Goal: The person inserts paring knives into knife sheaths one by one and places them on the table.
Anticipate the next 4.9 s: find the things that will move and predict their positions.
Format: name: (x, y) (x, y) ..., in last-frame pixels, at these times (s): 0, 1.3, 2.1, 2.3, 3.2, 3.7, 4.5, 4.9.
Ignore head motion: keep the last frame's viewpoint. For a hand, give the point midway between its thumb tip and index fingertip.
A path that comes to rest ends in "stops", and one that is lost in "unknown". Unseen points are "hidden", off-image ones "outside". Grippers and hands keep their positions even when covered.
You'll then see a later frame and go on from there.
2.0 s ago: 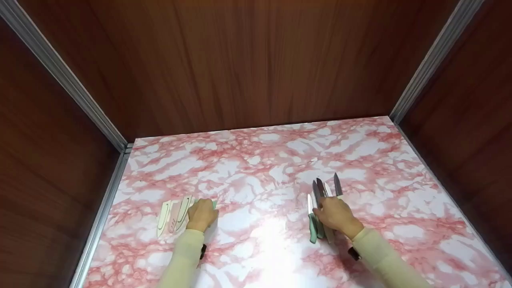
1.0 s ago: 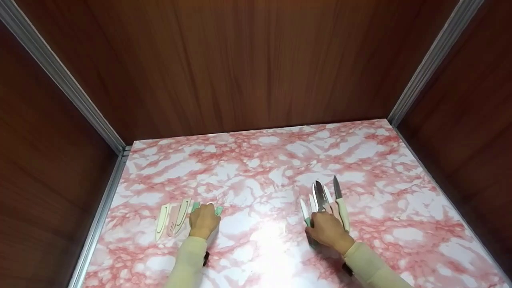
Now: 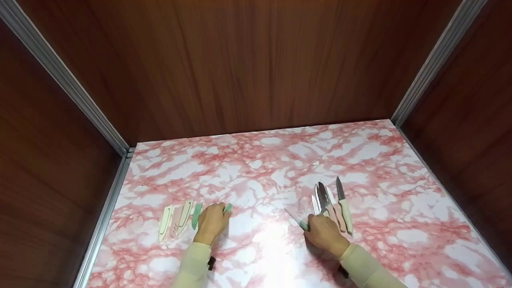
small green-handled paring knife: (303, 226) (307, 210) (302, 215) (301, 215) (301, 217) stops
small green knife sheath: (223, 212) (247, 210) (260, 216) (261, 217) (262, 220) stops
left hand: (231, 210) (256, 208) (269, 216) (270, 217) (272, 220) (272, 221) (276, 222) (277, 221)
right hand: (313, 227) (310, 208) (305, 214) (305, 215) (305, 217) stops

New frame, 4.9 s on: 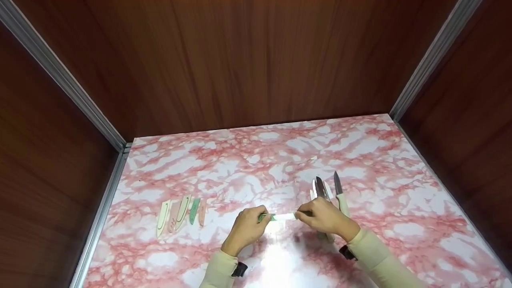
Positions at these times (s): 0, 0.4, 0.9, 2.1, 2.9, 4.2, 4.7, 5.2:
small green-handled paring knife: (298, 215) (296, 215) (296, 216) (292, 217) (290, 216) (287, 216) (286, 215) (284, 209)
right hand: (304, 215) (303, 215) (301, 216) (297, 217) (295, 216) (292, 215) (291, 215) (290, 208)

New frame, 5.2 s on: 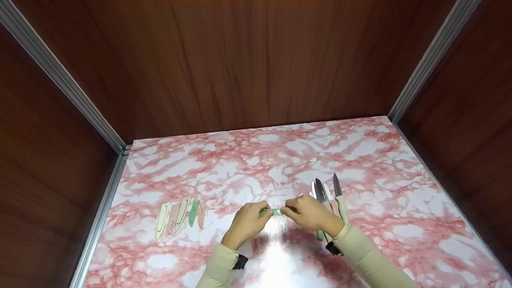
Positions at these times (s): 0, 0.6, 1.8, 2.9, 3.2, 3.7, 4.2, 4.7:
small green-handled paring knife: (283, 211) (284, 199) (284, 169) (270, 168) (266, 165) stops
small green knife sheath: (266, 212) (267, 202) (271, 161) (265, 157) stops
left hand: (276, 211) (256, 207) (244, 221) (244, 224) (240, 225) (239, 225) (236, 224) (224, 217)
right hand: (289, 210) (291, 197) (291, 173) (276, 174) (271, 171) (270, 172) (270, 170) (288, 169)

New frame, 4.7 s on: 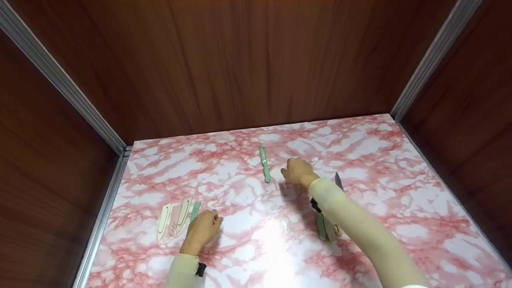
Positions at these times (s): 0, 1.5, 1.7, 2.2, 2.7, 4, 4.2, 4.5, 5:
small pink-handled paring knife: (335, 202) (335, 202) (335, 202) (335, 202) (335, 203) hidden hidden (331, 196) (318, 191)
small pink knife sheath: (202, 214) (202, 214) (202, 214) (207, 215) (210, 215) (214, 213) (215, 213) (218, 210) (228, 207)
left hand: (225, 218) (208, 213) (209, 213) (211, 214) (215, 211) unknown
right hand: (290, 169) (337, 192) (338, 192) (342, 194) (341, 204) unknown

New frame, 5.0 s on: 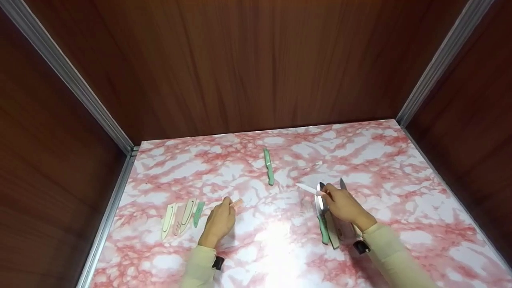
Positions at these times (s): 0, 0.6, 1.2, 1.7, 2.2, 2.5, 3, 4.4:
small pink-handled paring knife: (322, 194) (307, 200) (296, 205) (295, 204) (294, 206) (294, 207) (293, 209) (289, 212)
small pink knife sheath: (232, 207) (246, 208) (255, 210) (254, 210) (256, 211) (256, 212) (256, 213) (260, 216)
left hand: (237, 204) (252, 207) (259, 209) (259, 209) (261, 210) (262, 210) (263, 211) (267, 214)
right hand: (325, 193) (310, 199) (301, 203) (300, 203) (300, 207) (298, 208) (297, 209) (294, 213)

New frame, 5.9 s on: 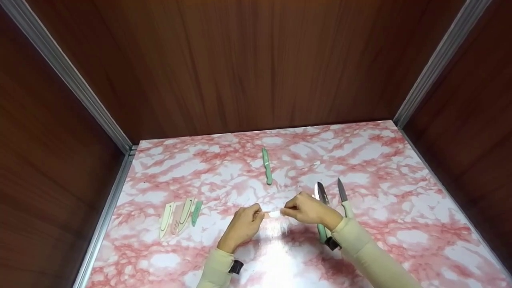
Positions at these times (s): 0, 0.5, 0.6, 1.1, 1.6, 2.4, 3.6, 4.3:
small pink-handled paring knife: (284, 212) (282, 213) (282, 213) (281, 213) (279, 213) (286, 205) (293, 177) (289, 170)
small pink knife sheath: (259, 215) (260, 215) (261, 215) (263, 214) (263, 214) (270, 209) (280, 172) (281, 162)
left hand: (266, 213) (268, 214) (268, 214) (270, 213) (271, 213) (263, 210) (234, 219) (230, 222)
right hand: (290, 213) (289, 214) (289, 213) (288, 213) (285, 212) (289, 205) (299, 175) (296, 170)

